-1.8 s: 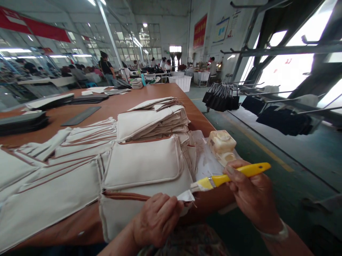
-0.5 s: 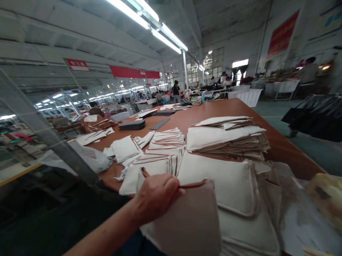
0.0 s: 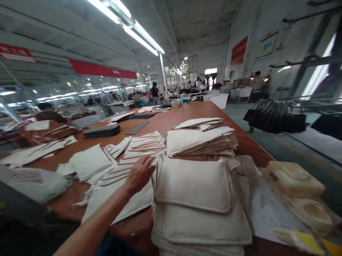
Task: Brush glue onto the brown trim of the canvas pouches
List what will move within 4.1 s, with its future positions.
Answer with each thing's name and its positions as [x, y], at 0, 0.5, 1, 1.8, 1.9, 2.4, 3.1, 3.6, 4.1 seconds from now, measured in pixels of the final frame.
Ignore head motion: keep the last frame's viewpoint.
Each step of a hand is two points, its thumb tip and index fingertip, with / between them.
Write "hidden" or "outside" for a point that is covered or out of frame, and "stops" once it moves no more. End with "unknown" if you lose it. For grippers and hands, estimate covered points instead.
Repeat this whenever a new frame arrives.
yellow glue brush: hidden outside outside outside [334, 225] [313, 222] outside outside outside
canvas pouch with brown trim: [118, 199] [147, 192] stops
canvas pouch with brown trim: [193, 183] [193, 183] [199, 182] [198, 207] [202, 212] [203, 223] [202, 220] [198, 223] [242, 236]
left hand: [155, 166]/[157, 159] [212, 159]/[209, 159] [213, 164]/[209, 163] [222, 189]/[222, 194] [224, 195]/[225, 201] [228, 207]/[230, 213] [252, 248]/[251, 251] outside [281, 240]/[266, 216]

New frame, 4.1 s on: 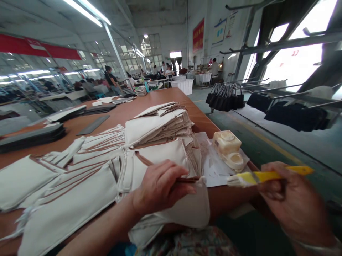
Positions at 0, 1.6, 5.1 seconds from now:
yellow glue brush: [267, 176] [220, 179] hidden
canvas pouch with brown trim: [168, 199] [79, 196] hidden
canvas pouch with brown trim: [159, 155] [157, 214] [77, 184]
left hand: [191, 190]/[186, 178] [183, 190]/[183, 194] [97, 189]/[111, 175]
right hand: [271, 165]/[273, 174] [221, 172]/[221, 178] unknown

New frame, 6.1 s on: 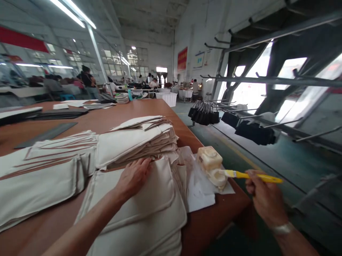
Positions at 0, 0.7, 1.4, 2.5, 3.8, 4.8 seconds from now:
yellow glue brush: [250, 176] [231, 173] [236, 184] [233, 194] [224, 229] [249, 216]
canvas pouch with brown trim: [131, 196] [135, 197] [136, 224] [129, 245] outside [123, 252]
left hand: [150, 168]/[152, 162] [161, 173]/[159, 176] [166, 193]/[167, 195] [169, 231]/[170, 233] outside outside
right hand: [249, 171]/[245, 173] [228, 173]/[226, 174] [239, 180]/[233, 181] [234, 185]/[229, 188] [217, 218]/[219, 231] [244, 202]/[242, 209]

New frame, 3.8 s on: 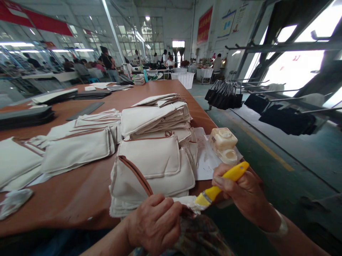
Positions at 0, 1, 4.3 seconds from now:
yellow glue brush: [223, 184] [252, 182] [255, 173]
left hand: [177, 221]/[176, 225] [161, 207]/[164, 205] unknown
right hand: [218, 176]/[219, 186] [249, 170]/[245, 177] [270, 168]/[260, 175]

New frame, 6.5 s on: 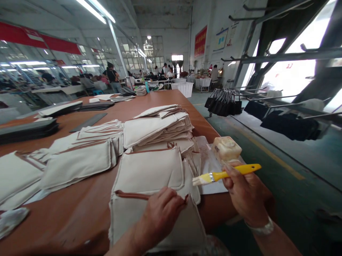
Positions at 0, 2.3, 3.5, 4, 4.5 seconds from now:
yellow glue brush: [227, 174] hidden [255, 173] [249, 171] [229, 173]
canvas pouch with brown trim: [152, 224] [77, 169] stops
canvas pouch with brown trim: [150, 169] [150, 169] [147, 181] [150, 185] [153, 197]
left hand: [181, 203]/[182, 207] [165, 151]/[165, 151] [178, 164]/[175, 161] [177, 169]/[175, 169] [178, 181]/[177, 181]

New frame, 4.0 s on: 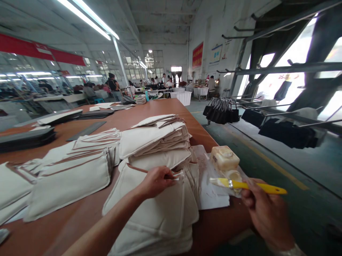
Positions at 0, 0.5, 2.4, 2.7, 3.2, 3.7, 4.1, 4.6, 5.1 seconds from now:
yellow glue brush: [248, 186] [227, 188] [291, 210] [257, 207] [253, 201] [227, 193] [212, 184] [201, 186] [212, 183]
canvas pouch with brown trim: [145, 201] [148, 215] [66, 187] stops
canvas pouch with brown trim: hidden hidden [152, 229] [152, 230] [144, 236] [149, 239] [149, 244] [150, 252] [150, 252]
left hand: [174, 182]/[172, 182] [175, 196]/[174, 196] [147, 182]/[142, 185] [170, 190]/[169, 189] [158, 208]/[160, 211] [171, 190]/[168, 187] [172, 198]/[171, 196] [178, 204]/[181, 207] [179, 213]/[179, 216]
right hand: [250, 182]/[247, 184] [225, 183]/[220, 186] [301, 204]/[311, 217] [260, 196]/[262, 207] [255, 191]/[260, 205] [231, 187]/[231, 190] [213, 178]/[215, 183] [201, 178]/[204, 184] [209, 176]/[210, 182]

